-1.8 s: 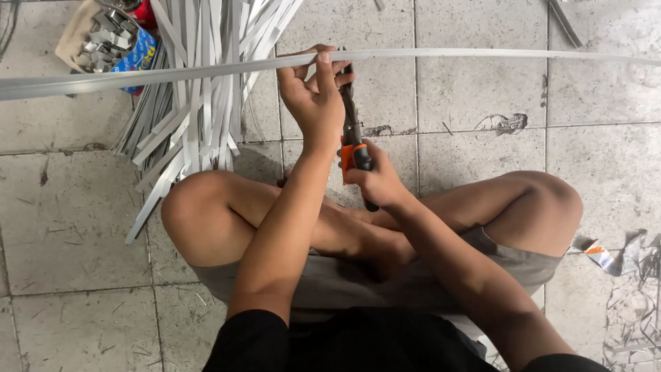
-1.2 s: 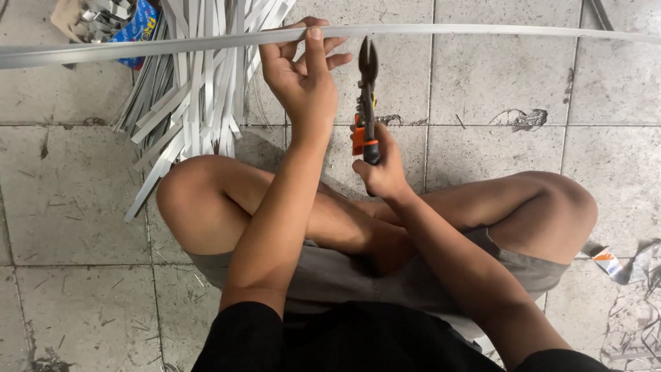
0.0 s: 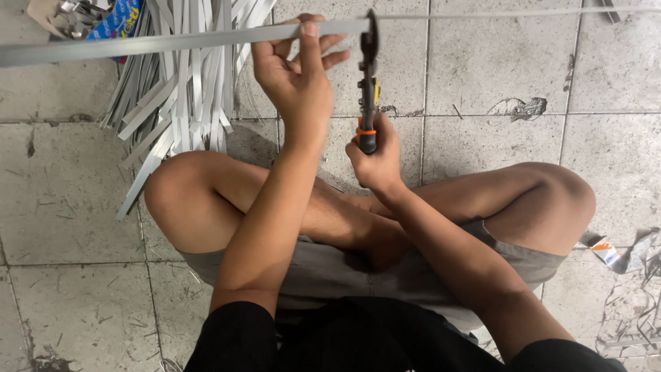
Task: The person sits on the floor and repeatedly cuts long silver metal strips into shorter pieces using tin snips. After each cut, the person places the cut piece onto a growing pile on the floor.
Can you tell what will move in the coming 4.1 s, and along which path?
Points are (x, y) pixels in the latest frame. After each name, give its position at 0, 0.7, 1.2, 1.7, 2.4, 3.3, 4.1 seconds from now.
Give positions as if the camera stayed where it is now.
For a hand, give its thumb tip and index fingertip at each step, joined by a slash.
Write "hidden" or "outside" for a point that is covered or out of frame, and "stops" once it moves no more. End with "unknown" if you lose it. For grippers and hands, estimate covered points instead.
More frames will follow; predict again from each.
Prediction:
orange-handled tin snips: (369, 91) (361, 164) (362, 195) stops
long silver metal strip: (362, 25) (522, 68) (522, 68) (496, 73) (477, 73) (424, 94) (406, 99)
short silver metal strip: (181, 42) hidden hidden (265, 1) (180, 121) (213, 101) (218, 111)
left hand: (309, 27)/(301, 26) (154, 114)/(153, 113) (149, 107)/(151, 98) (294, 12)/(289, 8) (318, 81)/(316, 73) (371, 101)/(365, 93) (375, 103)/(368, 91)
right hand: (356, 144)/(363, 137) (344, 178)/(361, 135) (421, 84)/(430, 49) (407, 71)/(407, 67) (435, 78)/(427, 71) (421, 103)/(400, 84) (412, 95)/(401, 92)

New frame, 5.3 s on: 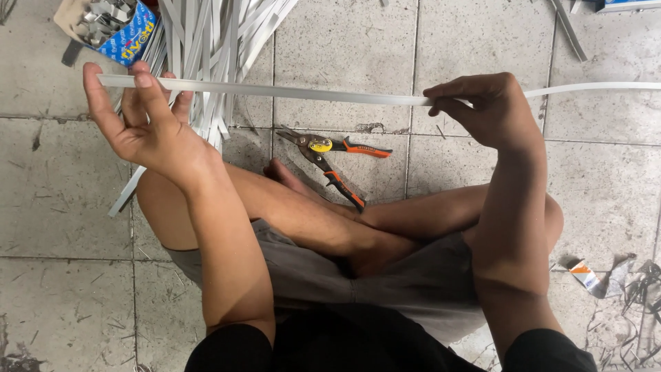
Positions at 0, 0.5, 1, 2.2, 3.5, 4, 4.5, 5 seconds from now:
long silver metal strip: (382, 99) (387, 100) (374, 71) (379, 69) (367, 66) stops
short silver metal strip: (266, 91) (273, 90) (277, 50) (279, 52) (283, 49) (282, 51) (281, 50) (263, 55)
left hand: (141, 78)/(92, 74) (141, 74)/(101, 72) (145, 15)/(108, 10) (154, 19)/(116, 17) (152, 21)/(106, 11) (151, 23)/(104, 12) (151, 21)/(110, 11) (360, 67)/(359, 65)
right hand: (436, 104)/(428, 96) (444, 107)/(436, 96) (454, 91)/(450, 86) (443, 87)/(439, 79) (446, 83)/(443, 77) (447, 84)/(443, 75) (445, 82)/(445, 74) (436, 76)/(428, 69)

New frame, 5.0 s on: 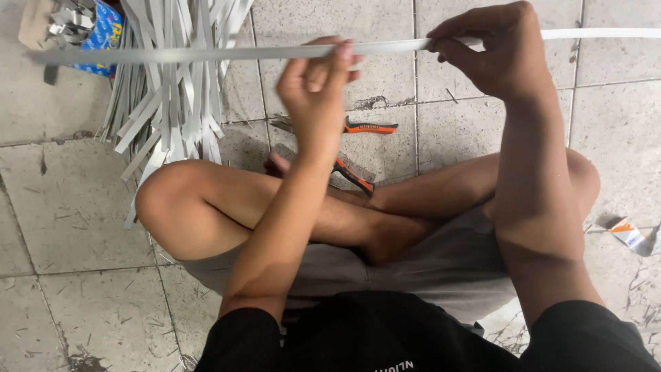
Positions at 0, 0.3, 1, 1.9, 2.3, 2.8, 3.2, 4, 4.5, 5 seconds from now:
orange-handled tin snips: (347, 143) (347, 143) (347, 143) (370, 94) (359, 90) (362, 87) (364, 87) (363, 126) stops
long silver metal strip: (356, 49) (353, 53) (327, 38) (311, 12) (282, 17) (282, 22) (274, 25) (464, 1) stops
short silver metal strip: (236, 54) (230, 60) (190, 62) (175, 30) (176, 26) (178, 29) (176, 33) (245, 16) (248, 13) (267, 35)
short silver metal strip: hidden hidden hidden hidden hidden hidden hidden (249, 18) (252, 14) (270, 35)
left hand: (346, 51)/(345, 49) (372, 55)/(370, 45) (339, 42)/(338, 35) (304, 13)/outside (299, 12)/outside (299, 15)/(294, 4) (305, 18)/(298, 6) (336, 48)/(335, 40) (361, 59)/(359, 50) (105, 24)/(44, 5)
right hand: (440, 43)/(430, 37) (429, 46)/(418, 42) (356, 194)/(364, 114) (367, 167)/(371, 159) (354, 168)/(351, 157) (356, 162)/(355, 143) (347, 154)/(357, 146) (373, 128)/(401, 95) (417, 64)/(418, 54) (458, 52)/(461, 48)

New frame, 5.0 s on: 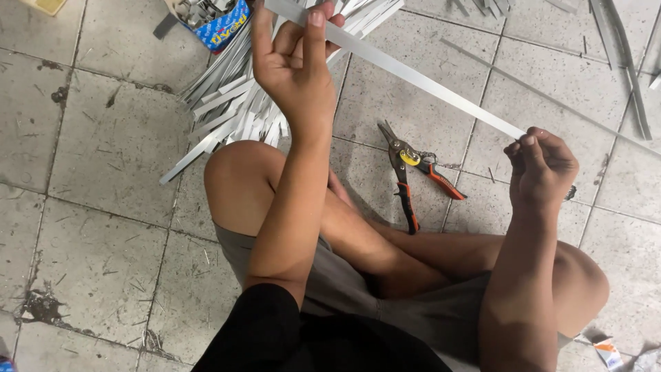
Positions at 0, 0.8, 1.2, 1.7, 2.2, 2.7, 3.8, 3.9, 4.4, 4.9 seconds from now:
long silver metal strip: (553, 99) (553, 99) (553, 99) (553, 99) (553, 99) (553, 99) (512, 151) (503, 149) (501, 147) (473, 142)
short silver metal strip: (398, 68) (409, 72) (420, 77) (326, 68) (300, 86) (277, 101) (340, 104) (324, 99) (342, 102) (341, 105)
short silver metal strip: (400, 69) (410, 74) (422, 78) (328, 67) (393, 73) hidden hidden hidden hidden hidden
left hand: (312, 16)/outside (304, 22)/(260, 10) (316, 28)/(273, 11) (197, 1)/outside unknown
right hand: (526, 137)/(530, 135) (553, 141)/(561, 139) (553, 142)/(563, 144) (455, 163)/(462, 154) (409, 143)/(414, 139) (414, 128)/(416, 125) (473, 140)/(473, 135) (478, 142)/(477, 134) (485, 143)/(482, 149) (467, 148)/(469, 141)

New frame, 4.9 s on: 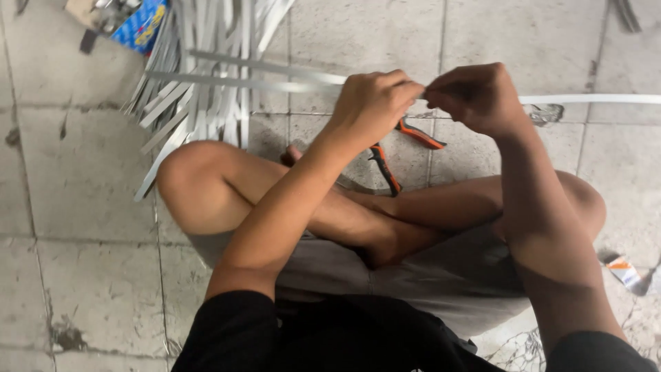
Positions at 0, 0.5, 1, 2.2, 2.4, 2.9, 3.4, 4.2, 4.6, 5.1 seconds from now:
long silver metal strip: (426, 93) (421, 90) (443, 91) (433, 91) (435, 92) (429, 92) (429, 87) (429, 83) (431, 81) (429, 74)
short silver metal strip: (281, 86) (319, 54) (335, 41) (311, 44) (313, 44) (308, 44) (316, 43) (324, 43) (326, 42) (308, 37)
left hand: (406, 90)/(416, 96) (333, 55)/(332, 47) (252, 23)/(196, 4) (223, 8)/outside (226, 9)/outside (216, 7)/outside (214, 4)/outside (202, 0)/outside outside outside
right hand: (427, 100)/(428, 92) (446, 91)/(442, 89) (445, 90)/(438, 91) (457, 100)/(445, 88) (463, 104)/(445, 88) (459, 103)/(442, 90) (462, 97)/(448, 88) (472, 95)/(467, 87) stops

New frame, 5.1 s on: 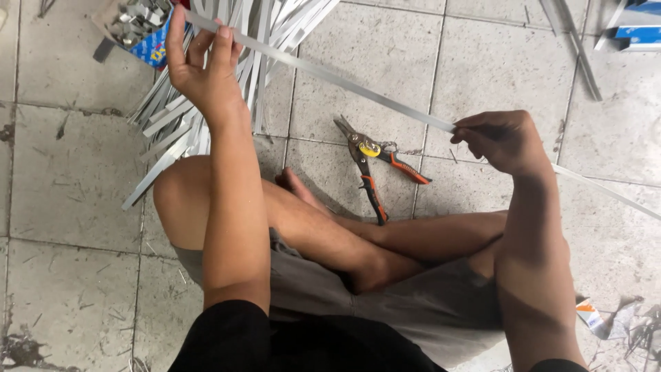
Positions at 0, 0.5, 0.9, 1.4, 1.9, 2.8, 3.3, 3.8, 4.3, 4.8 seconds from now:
long silver metal strip: (426, 118) (459, 132) (457, 132) (455, 128) (457, 131) (440, 128) (424, 129) (420, 122) (414, 123) (413, 117)
short silver metal strip: (320, 72) (325, 76) (324, 76) (322, 72) (323, 74) (309, 67) (317, 75) (301, 63) (295, 78) (299, 76)
left hand: (225, 29)/(180, 10) (229, 30)/(184, 8) (226, 30)/(181, 9) (224, 27)/(180, 7) (225, 26)/(181, 7) (215, 23)/(168, 6) (213, 26)/(171, 11) (378, 101)/(375, 100) (408, 126)/(405, 127) (400, 112)/(398, 106)
right hand: (459, 136)/(456, 127) (459, 140)/(452, 131) (458, 139)/(451, 131) (457, 136)/(452, 128) (457, 137)/(451, 129) (451, 135)/(447, 130) (451, 135)/(449, 131) (442, 129)/(440, 124) (423, 129)/(421, 126) (422, 124)/(422, 120)

